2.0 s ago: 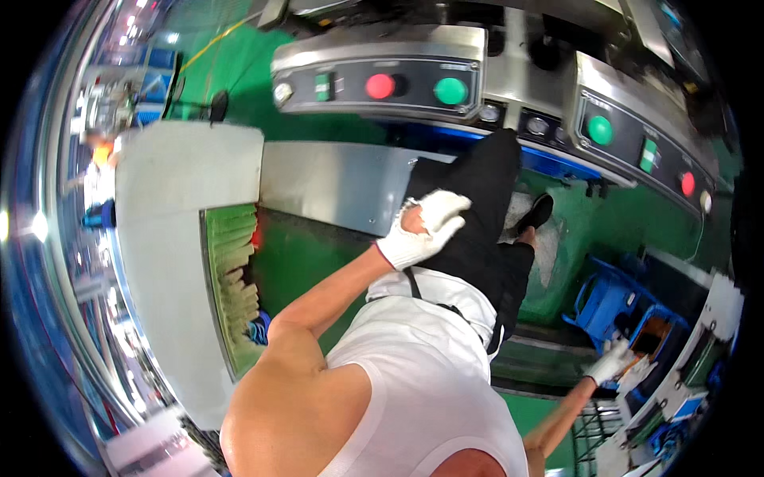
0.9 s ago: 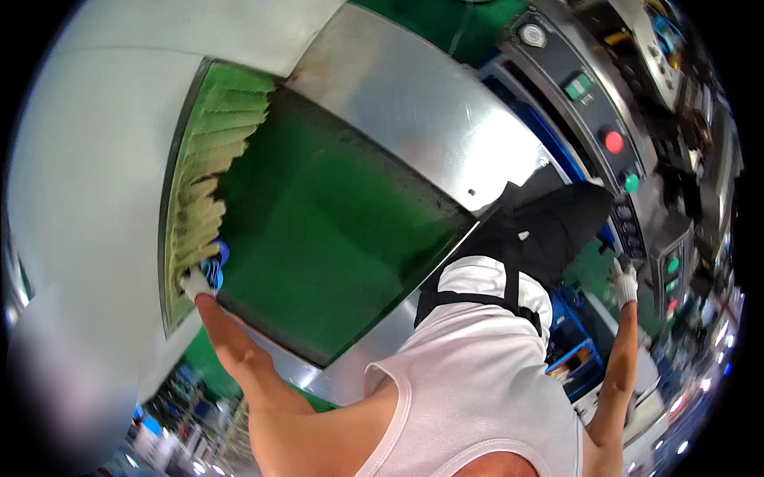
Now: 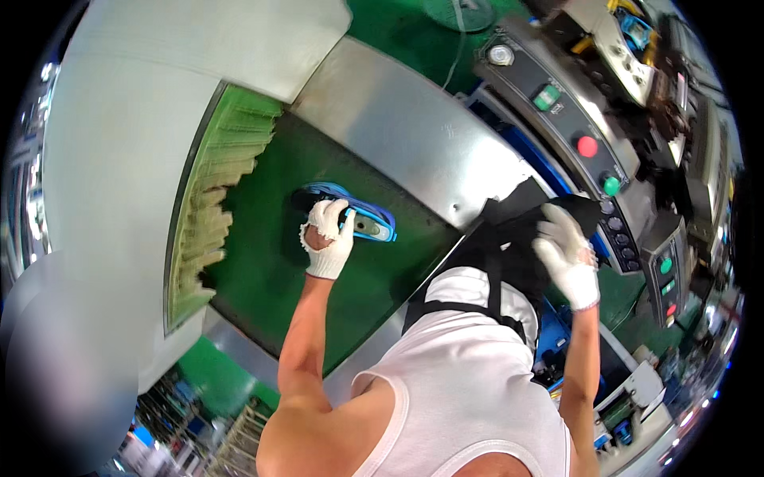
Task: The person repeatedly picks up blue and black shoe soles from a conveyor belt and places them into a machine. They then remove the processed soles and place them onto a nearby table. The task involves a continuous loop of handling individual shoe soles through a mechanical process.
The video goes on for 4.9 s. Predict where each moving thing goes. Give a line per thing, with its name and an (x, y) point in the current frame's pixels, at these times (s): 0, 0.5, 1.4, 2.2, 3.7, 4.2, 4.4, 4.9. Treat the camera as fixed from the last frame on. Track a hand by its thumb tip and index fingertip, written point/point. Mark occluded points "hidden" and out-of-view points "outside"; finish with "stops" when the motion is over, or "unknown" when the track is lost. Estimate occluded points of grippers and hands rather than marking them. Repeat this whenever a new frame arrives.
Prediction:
blue and black sneaker: (349, 212) (544, 234) (616, 265) (635, 48) hidden hidden hidden hidden
blue and black sneaker: (633, 29) (633, 29) (643, 3) (411, 129) (608, 352) (612, 425) (618, 423) (626, 426)
left hand: (347, 212)/(340, 202) (611, 181)/(636, 158) unknown
right hand: (540, 248)/(552, 213) (523, 236)/(527, 225) (589, 310)/(596, 301) (629, 26)/(632, 31) (563, 348)/(590, 340) (609, 420)/(601, 424) (624, 414)/(609, 422) (622, 386)/(617, 400)

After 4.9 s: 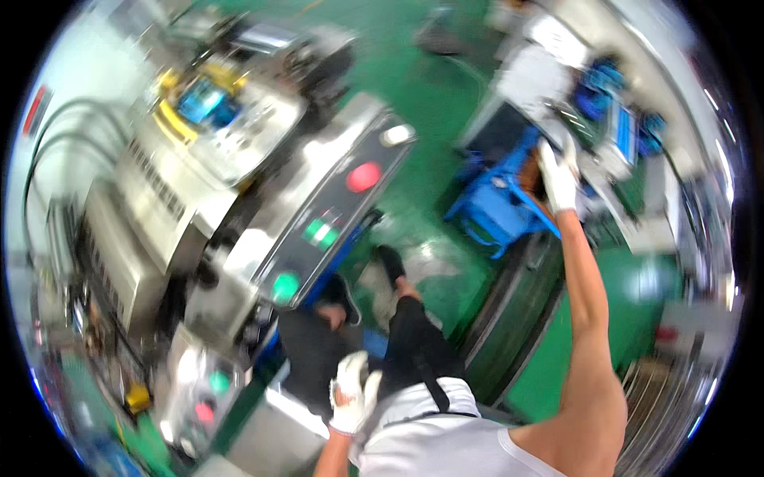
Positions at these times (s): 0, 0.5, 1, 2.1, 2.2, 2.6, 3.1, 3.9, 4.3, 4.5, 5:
blue and black sneaker: hidden outside outside outside outside outside (415, 323) (414, 269) (283, 109) (225, 99) (212, 115)
blue and black sneaker: (208, 101) (208, 101) (208, 101) (208, 101) (208, 101) (208, 101) (208, 101) (192, 145) (296, 405) (290, 387) (279, 389)
left hand: (374, 376)/(362, 357) (306, 462)/(298, 463) outside outside outside (299, 442)/(289, 438) (208, 148)/(179, 128) (143, 142)/(138, 121) (315, 396)/(316, 385) (325, 406)/(328, 390) (324, 405)/(326, 388)
right hand: (540, 146)/(564, 137) (392, 294)/(386, 264) (355, 273)/(337, 253) (323, 407)/(290, 394) (320, 445)/(288, 434) (305, 439)/(295, 426) (436, 340)/(437, 319) (441, 300)/(457, 303) (307, 128)/(346, 103) (219, 97)/(247, 72) (219, 127)/(234, 97)

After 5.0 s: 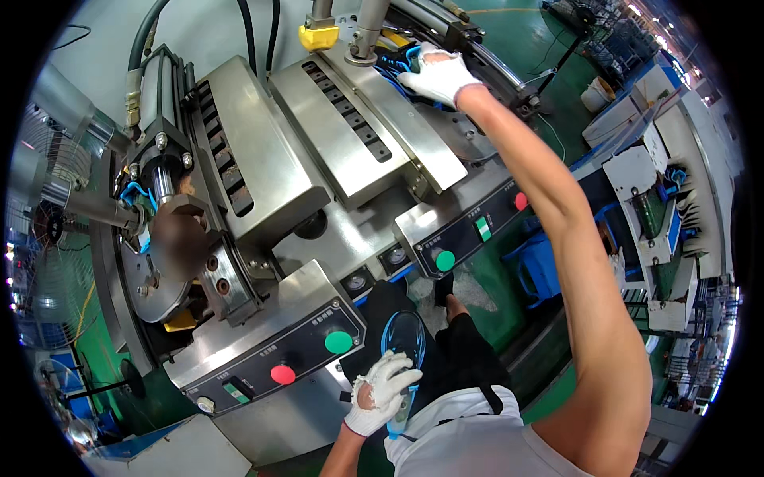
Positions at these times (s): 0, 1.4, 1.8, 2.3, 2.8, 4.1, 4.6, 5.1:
blue and black sneaker: (408, 69) (428, 34) stops
blue and black sneaker: (402, 364) (681, 312) (678, 261) (679, 268) hidden hidden hidden hidden
left hand: (402, 393)/(417, 375) (586, 377)/(612, 357) (499, 374)/(502, 350) (414, 383)/(402, 368) outside outside outside outside
right hand: (405, 84)/(421, 65) (652, 314)/(654, 311) (674, 257)/(667, 261) (549, 284)/(554, 273) (359, 405)/(331, 387) (327, 430)/(305, 419) (317, 431)/(300, 421) (317, 413)/(299, 402)

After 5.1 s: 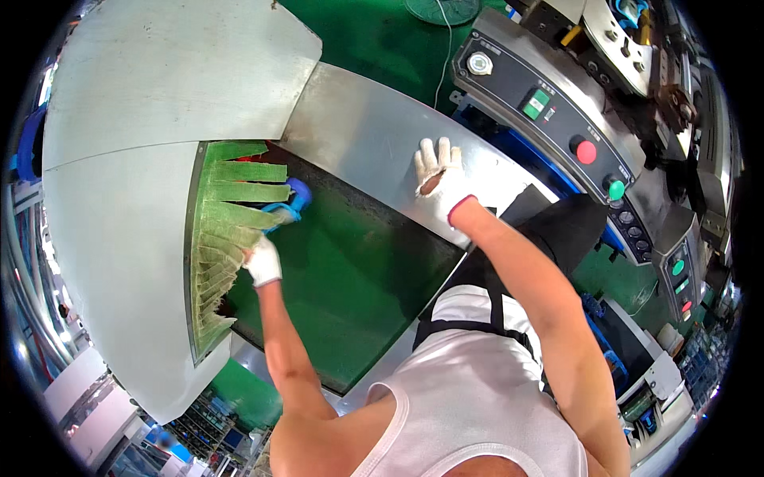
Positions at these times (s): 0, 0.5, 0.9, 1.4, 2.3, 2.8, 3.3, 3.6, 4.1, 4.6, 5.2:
blue and black sneaker: (628, 12) (628, 12) (628, 12) (606, 5) (412, 153) (408, 172) (408, 164) (418, 192) (552, 254) (588, 413) (590, 453)
blue and black sneaker: (282, 205) (373, 232) (523, 266) (626, 290) (686, 60) (616, 9) (624, 5) hidden hidden hidden hidden
left hand: (257, 233)/(250, 227) (368, 225)/(365, 220) (572, 225)/(597, 183) (623, 14)/outside (400, 176)/(387, 145) (393, 215)/(387, 184) (400, 201)/(388, 170) (417, 214)/(412, 183) (568, 246)/(576, 241) (581, 435)/(602, 446) (566, 317)/(580, 307)
right hand: (424, 179)/(421, 152) (415, 257)/(423, 214) (497, 270)/(498, 242) (603, 337)/(612, 289) (685, 83)/(679, 74) outside/(613, 1) outside (590, 163)/(634, 132) (536, 322)/(580, 265) (574, 428)/(577, 426) (590, 447)/(586, 445)

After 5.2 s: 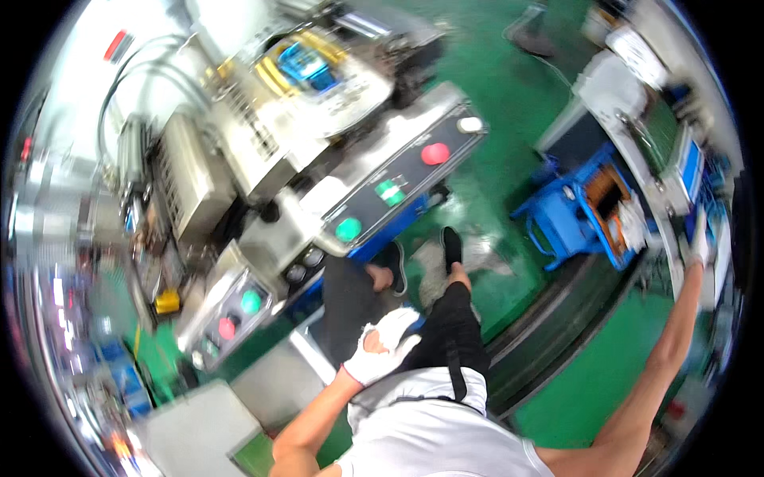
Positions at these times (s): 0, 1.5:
left hand: (416, 339)/(415, 317) outside
right hand: (700, 213)/(698, 211) (364, 412)/(343, 401)

